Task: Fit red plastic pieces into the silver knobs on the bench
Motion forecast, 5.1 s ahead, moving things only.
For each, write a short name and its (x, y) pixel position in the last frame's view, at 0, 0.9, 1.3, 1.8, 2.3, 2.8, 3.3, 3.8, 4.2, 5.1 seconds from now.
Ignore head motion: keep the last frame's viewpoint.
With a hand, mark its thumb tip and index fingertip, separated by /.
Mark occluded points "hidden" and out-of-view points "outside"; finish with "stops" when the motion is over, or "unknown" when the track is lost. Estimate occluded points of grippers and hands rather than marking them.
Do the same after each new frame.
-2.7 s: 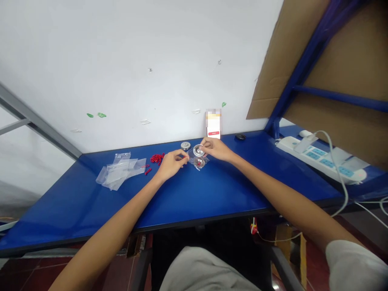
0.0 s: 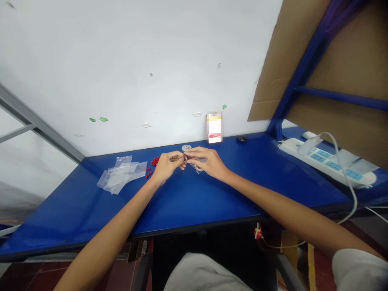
left hand: (188, 159)/(187, 162) (188, 159)/(184, 166) (188, 160)/(185, 166) (190, 159)/(188, 165) (194, 163)/(193, 162) (185, 154)/(184, 157) (191, 159)/(191, 155) (188, 155)/(188, 151) (188, 153)/(186, 150) (194, 166)/(195, 163)
right hand: (188, 162)/(184, 154) (188, 161)/(188, 158) (190, 160)/(189, 159) (193, 156)/(190, 158) (193, 157)/(191, 160) (201, 155)/(199, 156) (200, 160)/(194, 161) (196, 163)/(194, 162) (194, 161)/(193, 162) (194, 163)/(192, 166)

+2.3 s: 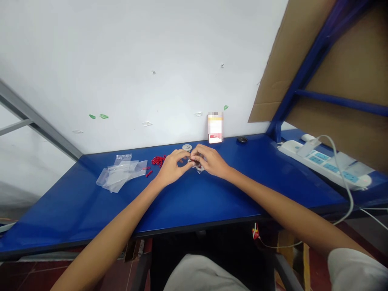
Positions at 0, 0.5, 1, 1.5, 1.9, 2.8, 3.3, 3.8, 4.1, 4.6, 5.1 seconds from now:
clear plastic bag with silver knob: (199, 167) (199, 163) (197, 164) (195, 169) (195, 171) (200, 172) (198, 166) (197, 166) (196, 162) (192, 160) (193, 160)
left hand: (195, 163)/(194, 162) (187, 153)/(185, 156) (192, 159)/(192, 154) (189, 155)/(189, 151) (189, 153)/(187, 150) (195, 166)/(196, 162) (193, 157)/(196, 157) (190, 154)/(187, 144) (193, 157)/(191, 155) (187, 152)/(187, 150) (189, 155)/(185, 152)
right hand: (194, 156)/(193, 160) (202, 155)/(200, 155) (200, 160)/(194, 160) (197, 162)/(194, 162) (195, 160)/(193, 162) (195, 163)/(193, 166) (199, 157)/(196, 160) (199, 156)/(197, 160) (196, 154)/(194, 153) (195, 151)/(196, 153) (195, 155)/(194, 150)

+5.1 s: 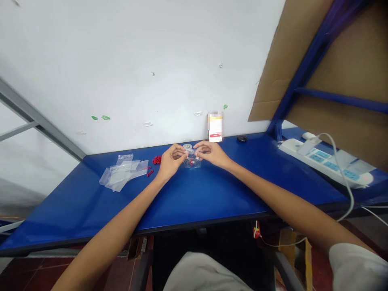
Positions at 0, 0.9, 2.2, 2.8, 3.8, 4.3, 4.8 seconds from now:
clear plastic bag with silver knob: (192, 159) (193, 161) hidden hidden (151, 147) stops
silver knob: hidden hidden (187, 147) (189, 141) (190, 150) (191, 154) (190, 153)
red plastic piece: hidden hidden hidden (163, 145) (180, 151) (189, 154) (195, 153)
left hand: (189, 155)/(185, 152) (192, 159)/(187, 154) (163, 157)/(166, 156) (165, 146)/(168, 147) (190, 153)/(190, 154) (194, 153)/(191, 157) (194, 155)/(193, 151)
right hand: (194, 154)/(194, 150) (195, 158)/(192, 155) (193, 152)/(189, 144) (190, 141)/(189, 144) (190, 150)/(187, 151) (191, 154)/(190, 153) (196, 152)/(194, 155)

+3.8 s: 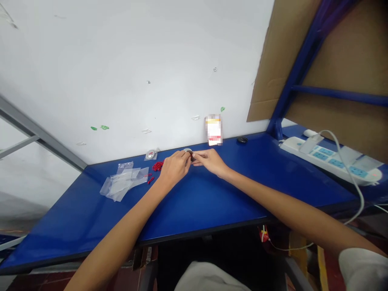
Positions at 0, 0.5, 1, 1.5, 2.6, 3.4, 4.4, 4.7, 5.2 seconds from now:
silver knob: (190, 155) (191, 159) (190, 158) (187, 158) (195, 168) stops
red plastic piece: (180, 156) (189, 159) (194, 158) (190, 156) (195, 166) stops
red plastic piece: hidden hidden hidden hidden (164, 163) (182, 154) stops
left hand: (190, 158)/(190, 159) (193, 159)/(191, 162) (194, 161)/(193, 156) (187, 155)/(187, 157) (164, 162)/(165, 162) (185, 155)/(185, 152) (188, 156)/(189, 155) stops
right hand: (190, 155)/(187, 156) (191, 160)/(190, 158) (196, 157)/(194, 160) (194, 159)/(192, 157) (189, 156)/(187, 155) (195, 150)/(194, 151) (191, 153)/(189, 152) (190, 155)/(186, 152) (190, 157)/(186, 153)

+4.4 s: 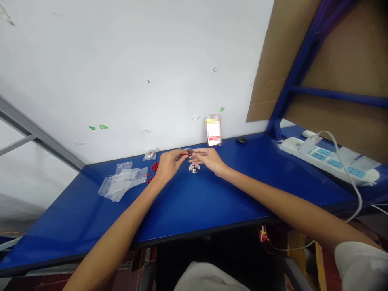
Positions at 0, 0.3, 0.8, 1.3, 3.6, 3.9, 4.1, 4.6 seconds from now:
silver knob: (190, 154) (188, 155) (188, 155) (189, 156) (206, 159) (206, 159) hidden hidden
red plastic piece: (184, 156) (185, 157) (183, 156) (186, 156) (206, 157) (206, 157) hidden hidden
left hand: (187, 156)/(188, 155) (186, 157)/(187, 156) (187, 156)/(187, 155) (190, 155)/(190, 156) (159, 158)/(160, 158) (167, 155)/(168, 153) (172, 155)/(174, 154) (169, 151)/(171, 151)

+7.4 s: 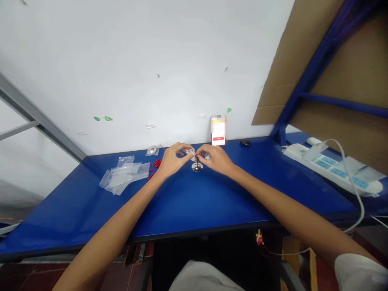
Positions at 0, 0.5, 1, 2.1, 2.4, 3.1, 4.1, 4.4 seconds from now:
silver knob: (192, 154) (210, 159) (210, 165) stops
silver knob: hidden (190, 150) (190, 150) (192, 139) (203, 148) (198, 154) (193, 153) (193, 154)
red plastic piece: (196, 154) (211, 156) (210, 161) (210, 163) (210, 163) hidden hidden hidden
red plastic piece: hidden hidden hidden (170, 148) (182, 153) (190, 153) stops
left hand: (194, 153)/(194, 151) (187, 152)/(190, 151) (163, 152)/(165, 153) (171, 151)/(172, 148) (184, 155)/(184, 154) (194, 155)/(193, 153) stops
right hand: (199, 156)/(196, 156) (214, 157)/(211, 158) (208, 156)/(207, 157) (195, 138)/(193, 138) (202, 146)/(201, 147) (197, 152)/(196, 153) (194, 157)/(190, 151) (195, 158)/(190, 151)

